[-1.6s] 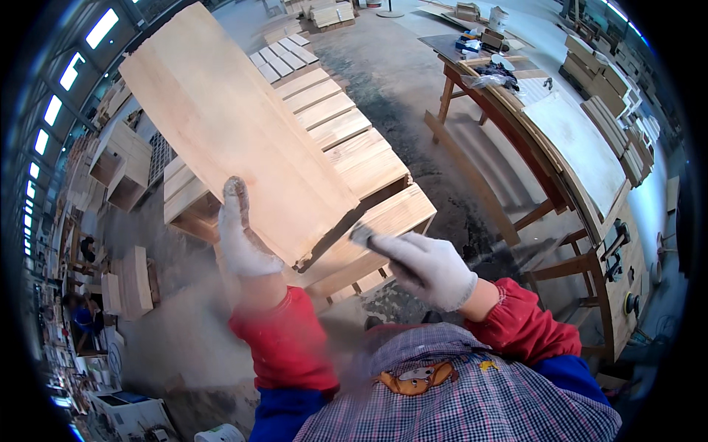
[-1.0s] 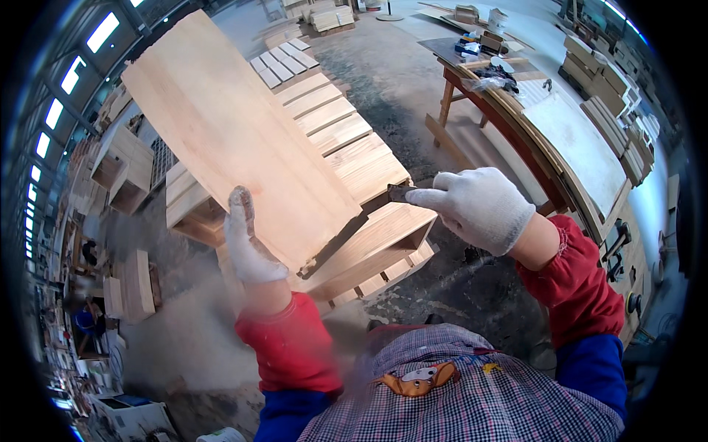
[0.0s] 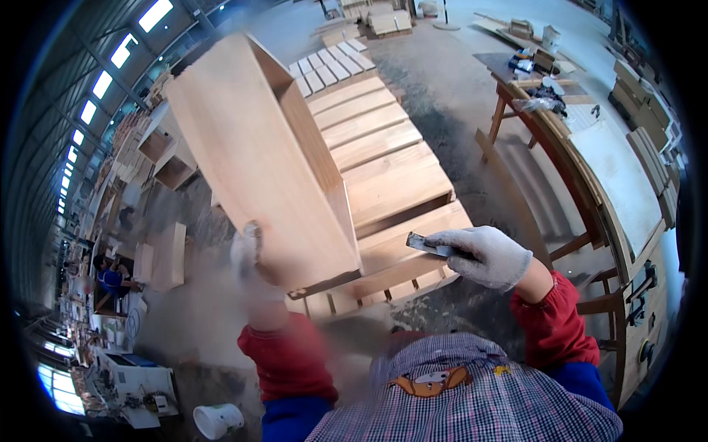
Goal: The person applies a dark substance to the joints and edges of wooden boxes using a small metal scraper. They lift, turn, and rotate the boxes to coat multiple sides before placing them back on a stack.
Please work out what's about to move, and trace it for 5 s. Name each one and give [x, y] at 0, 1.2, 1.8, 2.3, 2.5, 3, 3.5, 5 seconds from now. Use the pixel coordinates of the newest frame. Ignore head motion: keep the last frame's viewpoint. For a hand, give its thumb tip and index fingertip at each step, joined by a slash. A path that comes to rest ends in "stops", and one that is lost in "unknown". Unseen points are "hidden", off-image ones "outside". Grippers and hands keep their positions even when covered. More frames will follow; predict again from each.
open wooden box frame: [271, 171] [254, 206] [297, 221] [283, 225] [306, 210] [428, 103] [484, 118] [402, 28]
small metal scraper: [429, 245] [364, 330] [412, 288] [420, 281] [462, 285] [535, 289] [554, 259] [415, 36]
left hand: [238, 231]/[255, 218] [226, 305]/[233, 287] [267, 334]/[279, 323] [221, 223]/[258, 211] [375, 227]/[394, 226] [507, 248]/[510, 247] [437, 58]/[448, 52] [394, 37]/[394, 42]
right hand: [457, 262]/[435, 241] [387, 332]/[363, 322] [412, 295]/[399, 278] [416, 287]/[412, 268] [437, 286]/[436, 267] [537, 284]/[535, 274] [554, 259]/[550, 249] [409, 37]/[403, 38]

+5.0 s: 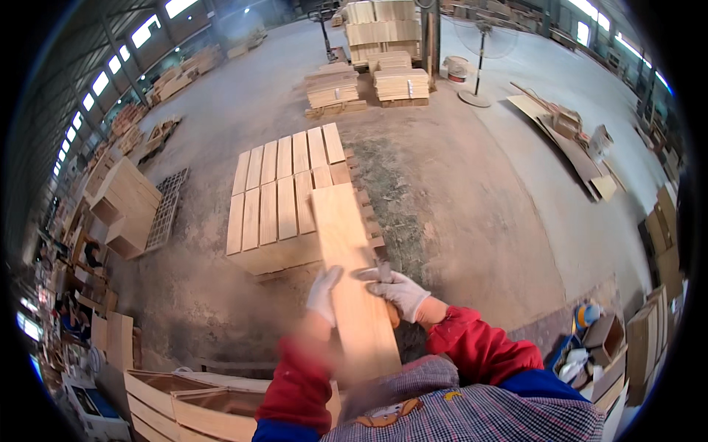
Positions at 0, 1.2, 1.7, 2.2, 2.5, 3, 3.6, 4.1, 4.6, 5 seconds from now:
open wooden box frame: [354, 282] [347, 194] stops
small metal scraper: [386, 282] [367, 206] [366, 206] [392, 213] [370, 240] [353, 420] outside hidden outside outside
left hand: [339, 271]/[342, 262] [335, 292]/[341, 299] [351, 303]/[354, 306] [354, 296]/[355, 297] [367, 333]/[364, 331] outside outside unknown
right hand: [370, 290]/[358, 280] [364, 212]/[361, 209] [364, 212]/[360, 209] [385, 210]/[387, 213] [361, 246]/[358, 246] [363, 429]/[364, 433] outside unknown

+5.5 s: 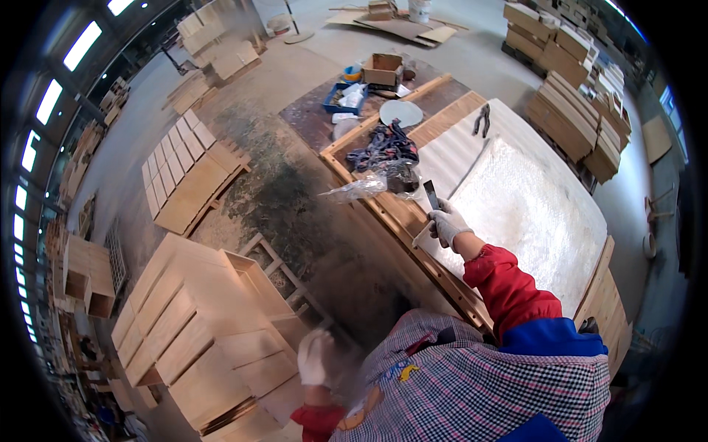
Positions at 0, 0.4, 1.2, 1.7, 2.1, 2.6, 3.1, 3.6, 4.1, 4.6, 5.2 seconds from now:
small metal scraper: [434, 203] [426, 211] [422, 207] [419, 206] [423, 205] [450, 190] [365, 254] [314, 356] [292, 411] outside [224, 406]
plastic bag of dark putty: [396, 180] [396, 180] [403, 184] [402, 185] [402, 183] [390, 151] [195, 319] [187, 344] stops
left hand: [318, 341]/[318, 332] [384, 218]/[384, 201] [396, 204]/[407, 188] [392, 203]/[407, 188] [395, 203]/[410, 187] [390, 167]/[390, 151] [200, 324]/[192, 313] [206, 354]/[181, 343] outside outside unknown
right hand: [431, 213]/[430, 202] [434, 218]/[424, 212] [433, 215]/[422, 212] [431, 212]/[421, 208] [434, 207]/[420, 206] [462, 193]/[445, 188] [372, 256]/[358, 250] [317, 359]/[306, 350] [303, 416]/[290, 408] outside [227, 411]/[223, 405]

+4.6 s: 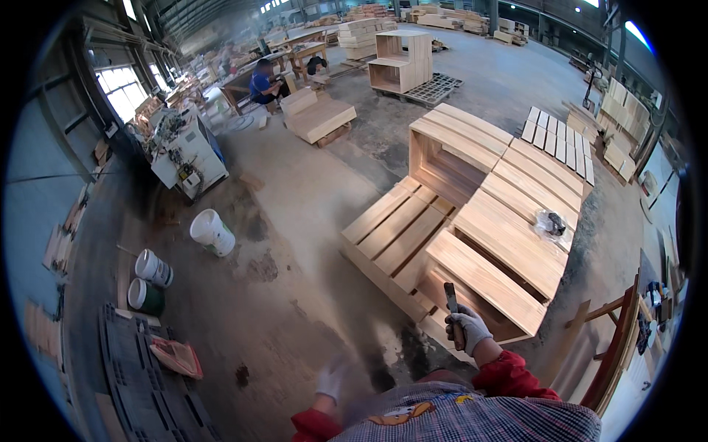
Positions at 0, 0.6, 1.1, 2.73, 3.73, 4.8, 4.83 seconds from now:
small metal scraper: [454, 309] [473, 259] [473, 264] [476, 260] [476, 381] [569, 303] [569, 302]
open wooden box frame: [451, 161] [451, 161] [451, 161] [396, 144] [527, 229] [537, 226] [538, 226]
left hand: [342, 364]/[341, 356] [318, 146]/[313, 151] [381, 85]/[382, 81] [332, 114]/[330, 102] [509, 167]/[521, 192] [494, 193]/[525, 158] [493, 193]/[525, 158]
right hand: [452, 317]/[450, 309] [469, 262]/[470, 257] [469, 266]/[471, 263] [468, 259]/[472, 257] [466, 387]/[485, 379] [532, 329]/[565, 312] [532, 330]/[565, 312]

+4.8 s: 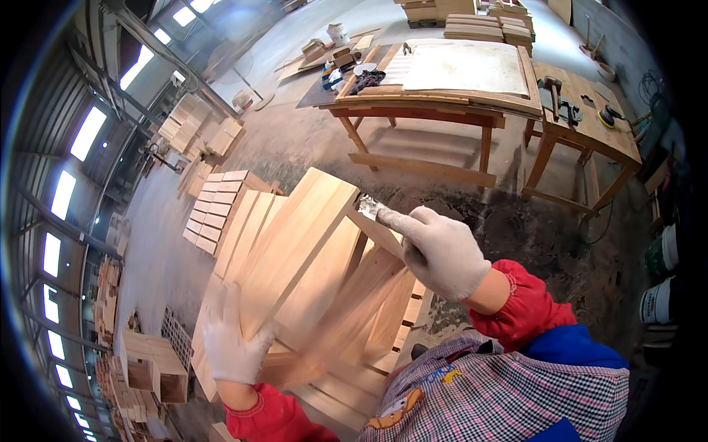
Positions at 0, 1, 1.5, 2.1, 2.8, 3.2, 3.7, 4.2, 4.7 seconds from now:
small metal scraper: [376, 211] [375, 206] [382, 215] [423, 267] [413, 263] [412, 261] [414, 261] [419, 260] [408, 293]
open wooden box frame: [304, 282] [305, 281] [306, 279] [301, 277] [301, 277] [302, 275] [305, 275] [309, 272] [274, 320]
left hand: [278, 326]/[232, 289] [274, 329]/[232, 287] [265, 324]/[227, 284] [216, 274]/[207, 250] [214, 276]/[204, 252] [216, 277]/[205, 251] [223, 282]/[206, 258] [229, 293]/[210, 264] [255, 323]/[222, 278]
right hand: [414, 246]/[388, 214] [410, 245]/[388, 214] [418, 244]/[394, 219] [431, 274]/[419, 260] [427, 280]/[415, 264] [428, 279]/[416, 263] [429, 277]/[417, 263] [435, 270]/[421, 260] [425, 303]/[410, 291]

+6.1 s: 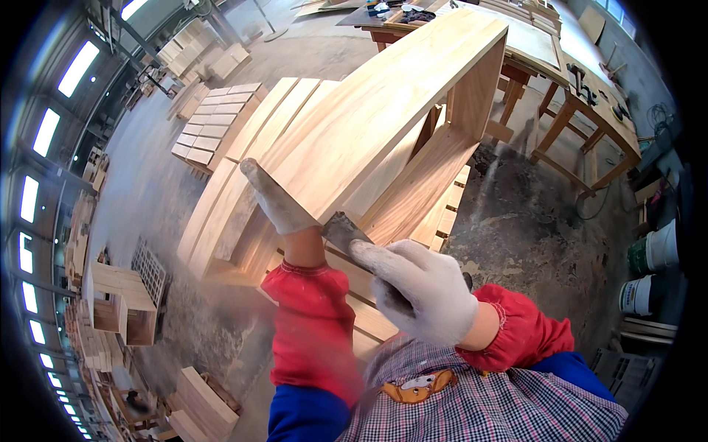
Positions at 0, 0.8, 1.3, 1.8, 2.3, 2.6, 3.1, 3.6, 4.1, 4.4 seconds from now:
small metal scraper: [348, 238] [353, 233] [348, 223] [391, 277] [382, 270] [382, 271] [382, 267] [467, 266] [483, 220] [478, 193]
open wooden box frame: [371, 155] [373, 150] [368, 147] [353, 152] [352, 149] [352, 148] [354, 149] [374, 154] [314, 179] [374, 167]
left hand: [241, 161]/[268, 136] [244, 163]/[273, 135] [240, 161]/[270, 137] [218, 138]/[259, 135] [219, 135]/[251, 135] [220, 135]/[248, 133] [222, 136]/[251, 135] [228, 201]/[254, 165] [258, 308]/[217, 306] [342, 252]/[303, 224]
right hand: [388, 281]/[361, 247] [389, 286]/[365, 244] [395, 276]/[364, 238] [405, 297]/[395, 276] [396, 292]/[388, 273] [396, 292]/[388, 274] [401, 290]/[391, 273] [473, 282]/[470, 261] [490, 237]/[483, 217] [482, 212]/[470, 177]

